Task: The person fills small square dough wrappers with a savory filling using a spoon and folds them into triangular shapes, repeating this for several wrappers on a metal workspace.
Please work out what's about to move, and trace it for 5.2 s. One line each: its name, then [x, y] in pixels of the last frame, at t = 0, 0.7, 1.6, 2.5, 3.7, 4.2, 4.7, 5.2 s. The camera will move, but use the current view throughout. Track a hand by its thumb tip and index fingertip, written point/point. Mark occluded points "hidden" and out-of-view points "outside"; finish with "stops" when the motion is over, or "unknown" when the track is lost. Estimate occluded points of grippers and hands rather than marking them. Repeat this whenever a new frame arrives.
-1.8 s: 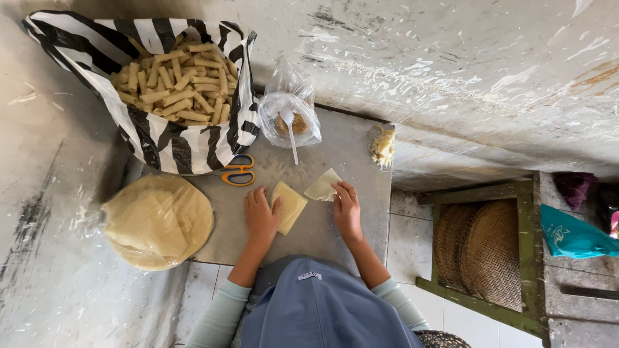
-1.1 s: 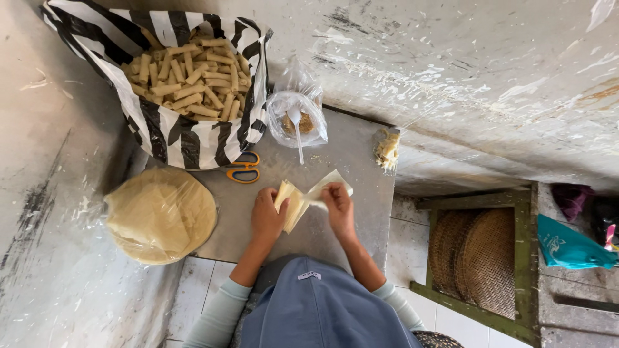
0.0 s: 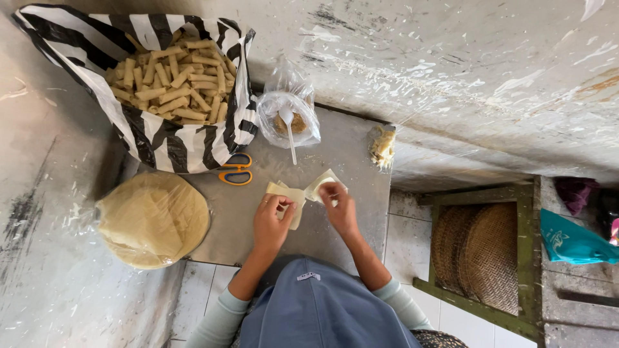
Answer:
fanned row of dough wrappers: [325, 186] [325, 186] [325, 186] [325, 186] [325, 186] [325, 186] [332, 203] [327, 200]
thin dough wrapper: hidden hidden [297, 207] [326, 209] hidden hidden hidden hidden
thin dough wrapper: hidden hidden hidden [312, 237] [324, 217] [337, 215] hidden hidden
left hand: [295, 205]/[288, 204] [324, 203]/[317, 192] [294, 212]/[288, 211] [309, 231]/[307, 215] [284, 207]/[279, 203] [290, 209]/[281, 197] [282, 204]/[275, 192] [272, 218]/[270, 210]
right hand: [319, 191]/[324, 186] [335, 194]/[344, 191] [302, 214]/[305, 205] [338, 205]/[341, 194] [329, 212]/[340, 199] [310, 214]/[314, 204] [330, 197]/[344, 183] [329, 190]/[334, 180]

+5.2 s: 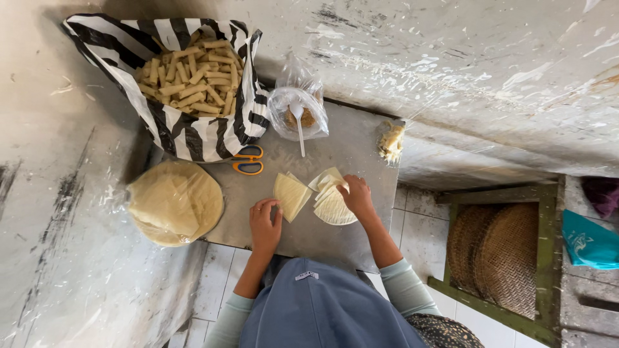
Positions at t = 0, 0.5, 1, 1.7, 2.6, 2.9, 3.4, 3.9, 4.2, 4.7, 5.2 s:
stack of pale dough wrappers: [291, 196] [291, 196] [291, 196] [297, 198] [348, 218] [343, 220] [334, 222] [327, 215] [323, 215] [305, 215] [304, 215]
fanned row of dough wrappers: [333, 196] [333, 191] [339, 171] [352, 178] stops
thin dough wrapper: hidden hidden hidden hidden hidden hidden hidden [333, 220] [332, 220] [360, 194] [356, 196]
left hand: [280, 211]/[278, 203] [282, 214]/[280, 206] [280, 208]/[271, 196] [288, 191]/[280, 178] [317, 216]/[339, 212] [323, 219]/[340, 214] [317, 214]/[330, 215] [320, 209]/[330, 214] [316, 211]/[326, 209] [290, 211]/[303, 205] [288, 214]/[301, 206]
right hand: [337, 187]/[343, 179] [339, 181]/[346, 174] [348, 160]/[357, 146] [331, 207]/[332, 199] [348, 235]/[351, 227] [349, 225]/[346, 221] [339, 218]/[338, 218] [333, 215]/[331, 212] [340, 208]/[333, 208] [358, 197]/[352, 180] [346, 208]/[341, 188]

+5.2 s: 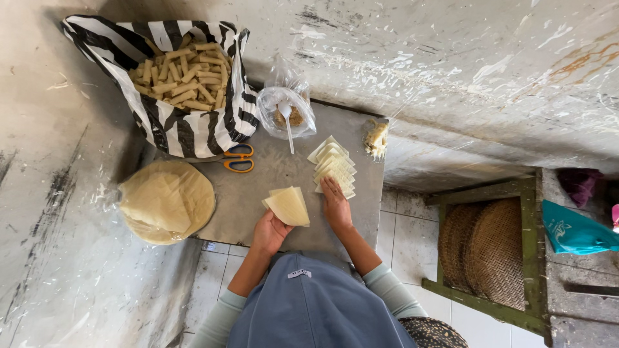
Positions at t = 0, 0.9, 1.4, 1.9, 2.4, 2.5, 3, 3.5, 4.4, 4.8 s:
stack of pale dough wrappers: [287, 206] [280, 202] [281, 201] [285, 203] [284, 203] [282, 202] [292, 199] [300, 209] [287, 212] [289, 212]
thin dough wrapper: [336, 183] [331, 186] [331, 187] [333, 188] [327, 196] [329, 198] [329, 198] hidden hidden hidden
thin dough wrapper: hidden hidden hidden hidden hidden hidden hidden [313, 205] [333, 204] [331, 207]
left hand: [272, 206]/[285, 198] [265, 202]/[277, 194] [266, 202]/[279, 195] [269, 203]/[280, 197] [268, 204]/[279, 197] [267, 204]/[278, 197] [277, 207]/[289, 201] [296, 209]/[303, 206] [280, 212]/[285, 208] [274, 211]/[285, 208]
right hand: [329, 198]/[323, 178] [335, 199]/[323, 185] [330, 200]/[325, 188] [343, 196]/[342, 190] [349, 207]/[344, 203] [357, 217]/[363, 209] [303, 221]/[304, 210] [325, 206]/[320, 204] [340, 211]/[341, 208] [340, 212]/[335, 208]

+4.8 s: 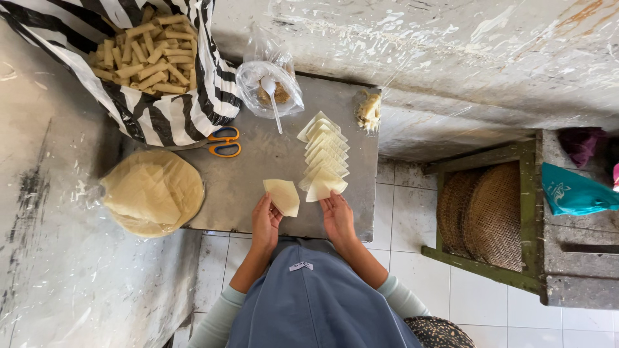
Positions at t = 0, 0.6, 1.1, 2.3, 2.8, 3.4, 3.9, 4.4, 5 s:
stack of pale dough wrappers: [281, 196] [296, 196] [281, 194] hidden hidden hidden hidden hidden hidden
thin dough wrapper: hidden hidden [308, 197] [322, 188] [322, 188] hidden hidden hidden hidden
left hand: [266, 196]/[277, 192] [280, 197]/[292, 192] [265, 193]/[273, 192] [300, 197]/[303, 184] [307, 208]/[302, 198] [291, 196]/[281, 187] [283, 193]/[279, 184] stops
right hand: [334, 192]/[329, 188] [302, 202]/[308, 189] [326, 198]/[321, 191] [341, 193]/[324, 194] [328, 199]/[334, 188] [333, 172]/[335, 170] [330, 170]/[332, 168] [331, 165]/[335, 164] [331, 178]/[334, 175]

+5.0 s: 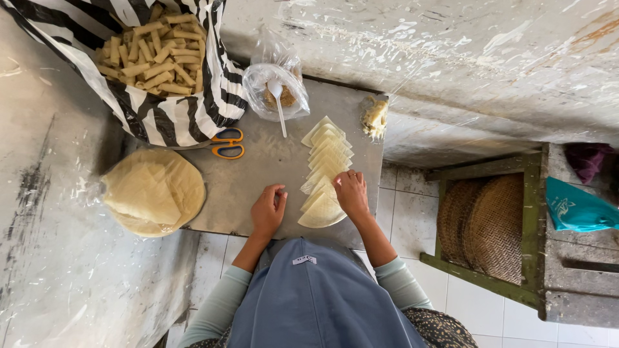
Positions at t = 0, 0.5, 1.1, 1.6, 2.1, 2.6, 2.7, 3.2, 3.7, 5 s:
left hand: [286, 195]/[282, 187] [285, 194]/[282, 187] [282, 192]/[276, 182] [280, 192]/[270, 179] [281, 189]/[269, 175] [282, 192]/[271, 176] [282, 191]/[270, 176] [282, 190]/[270, 174] [282, 191]/[269, 176] [324, 205]/[313, 176]
right hand: [335, 184]/[337, 181] [336, 179]/[339, 176] [423, 227]/[445, 219] [501, 261]/[546, 259] [507, 257]/[551, 254] [468, 216]/[499, 213] [473, 205]/[503, 201] [395, 148]/[384, 124] [399, 148]/[381, 137] [359, 199]/[329, 194]

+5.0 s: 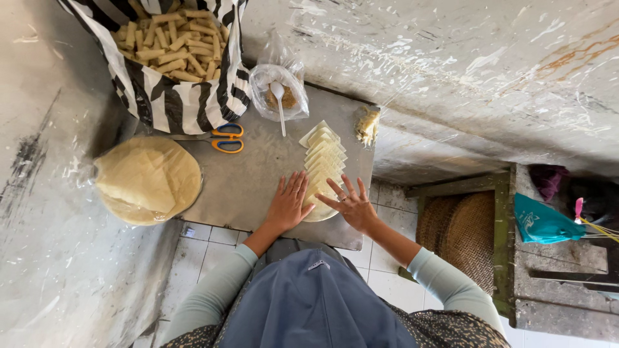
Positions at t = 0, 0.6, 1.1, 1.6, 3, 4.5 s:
left hand: [314, 206]/[304, 176] [313, 205]/[304, 176] [310, 198]/[303, 173] [309, 171]/[308, 150] [309, 171]/[309, 150] [315, 173]/[310, 150]
right hand: [347, 202]/[319, 196] [344, 190]/[317, 181] [342, 174]/[315, 171] [341, 170]/[315, 166] [348, 147]/[321, 136] [341, 217]/[321, 194]

